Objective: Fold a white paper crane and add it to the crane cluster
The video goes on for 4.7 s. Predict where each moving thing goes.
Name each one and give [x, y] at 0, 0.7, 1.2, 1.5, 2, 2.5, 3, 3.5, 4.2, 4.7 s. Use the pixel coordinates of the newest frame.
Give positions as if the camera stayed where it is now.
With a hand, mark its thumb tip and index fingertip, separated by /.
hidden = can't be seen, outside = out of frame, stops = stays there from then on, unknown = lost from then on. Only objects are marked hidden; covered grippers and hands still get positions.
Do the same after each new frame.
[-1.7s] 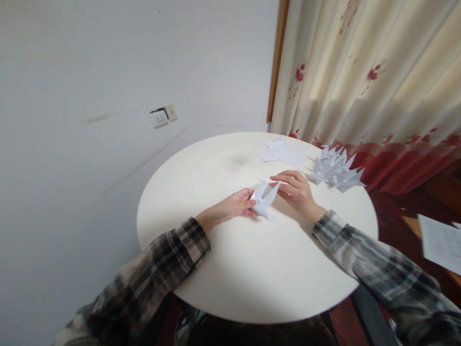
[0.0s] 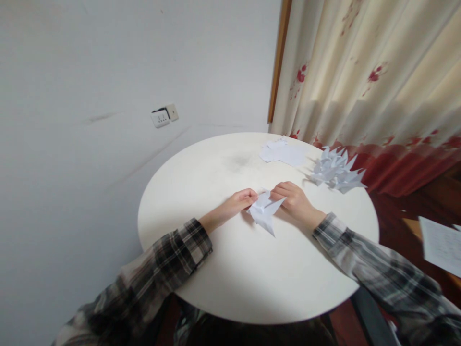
white paper crane: [264, 210] [263, 213] [260, 215] [255, 212] [252, 215] [250, 214] [249, 214] [250, 215] [250, 212] [250, 210]
left hand: [259, 197]/[256, 203] [257, 194]/[261, 201] [259, 208]/[261, 206] [254, 201]/[257, 201] [259, 202]/[259, 202] [260, 202]/[259, 200] [256, 200]/[257, 194] [255, 202]/[260, 197] [255, 199]/[262, 194] [252, 197]/[256, 196]
right hand: [270, 199]/[269, 200] [269, 202]/[269, 205] [268, 204]/[265, 203] [267, 202]/[269, 213] [264, 203]/[273, 214] [264, 202]/[275, 214] [268, 208]/[278, 213] [268, 207]/[282, 210] [268, 200]/[285, 206] [268, 194]/[282, 209]

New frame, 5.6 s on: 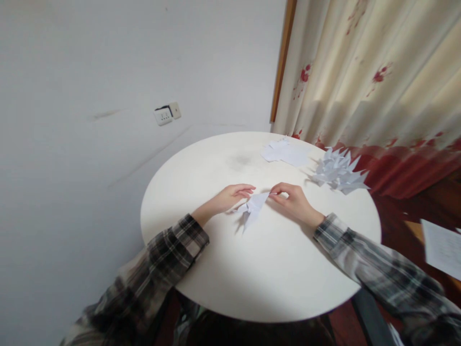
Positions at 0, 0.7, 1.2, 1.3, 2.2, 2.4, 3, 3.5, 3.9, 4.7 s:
white paper crane: [253, 206] [258, 200] [260, 198] [260, 198] [261, 199] [262, 200] [263, 200] [263, 197] [259, 194] [260, 194]
left hand: [248, 197]/[256, 192] [254, 202]/[256, 204] unknown
right hand: [271, 196]/[271, 198] [271, 194]/[272, 198] [268, 191]/[270, 196] [269, 192]/[270, 196] [271, 192]/[277, 194] [271, 194]/[279, 194] [272, 193]/[282, 194] [272, 188]/[278, 191] [267, 192]/[268, 189] [270, 195]/[265, 200]

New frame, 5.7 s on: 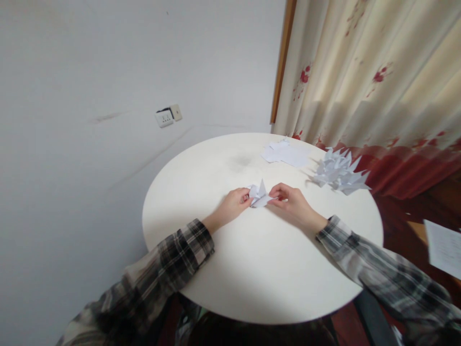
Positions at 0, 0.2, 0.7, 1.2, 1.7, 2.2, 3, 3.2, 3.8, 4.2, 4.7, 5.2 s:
right hand: [269, 202]/[270, 197] [267, 200]/[268, 201] [270, 197]/[268, 202] [271, 201]/[270, 205] [275, 203]/[267, 204] [274, 204]/[268, 205] [275, 206]/[271, 208] [274, 205]/[272, 206] [269, 202]/[275, 200] [269, 199]/[273, 197] [268, 199]/[269, 200] [271, 201]/[270, 202]

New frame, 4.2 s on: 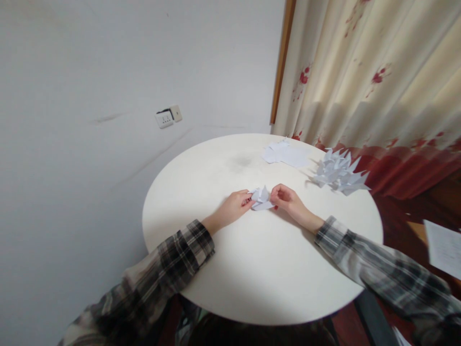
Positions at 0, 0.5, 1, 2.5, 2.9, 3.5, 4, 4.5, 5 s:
right hand: [269, 199]/[273, 198] [268, 200]/[269, 200] [271, 201]/[270, 203] [273, 203]/[274, 206] [271, 206]/[278, 207] [271, 207]/[277, 208] [269, 207]/[271, 207] stops

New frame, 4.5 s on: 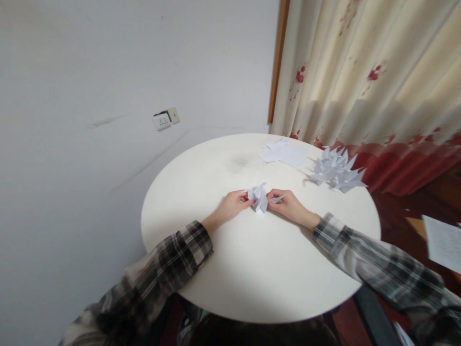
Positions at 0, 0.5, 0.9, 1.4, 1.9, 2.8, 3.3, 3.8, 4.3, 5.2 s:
right hand: [267, 204]/[267, 206] [266, 204]/[269, 206] [266, 206]/[270, 207] [267, 206]/[270, 207] [267, 206]/[271, 208] [267, 206]/[271, 207] [270, 196]/[269, 190] [272, 199]/[267, 204] [273, 200]/[267, 205] [265, 209]/[262, 204]

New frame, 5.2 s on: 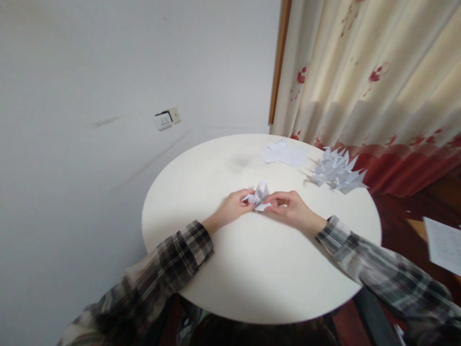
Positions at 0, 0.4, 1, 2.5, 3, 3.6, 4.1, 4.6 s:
left hand: [256, 206]/[259, 198] [256, 205]/[258, 200] [256, 204]/[257, 199] [255, 204]/[256, 199] [256, 206]/[253, 207] [256, 207]/[257, 204] [255, 203]/[257, 195] [253, 198]/[253, 198]
right hand: [266, 210]/[262, 205] [267, 209]/[264, 201] [270, 207]/[267, 210] [267, 209]/[268, 201] [271, 205]/[269, 208] [275, 195]/[271, 191] [269, 202]/[268, 203] [271, 198]/[271, 200]

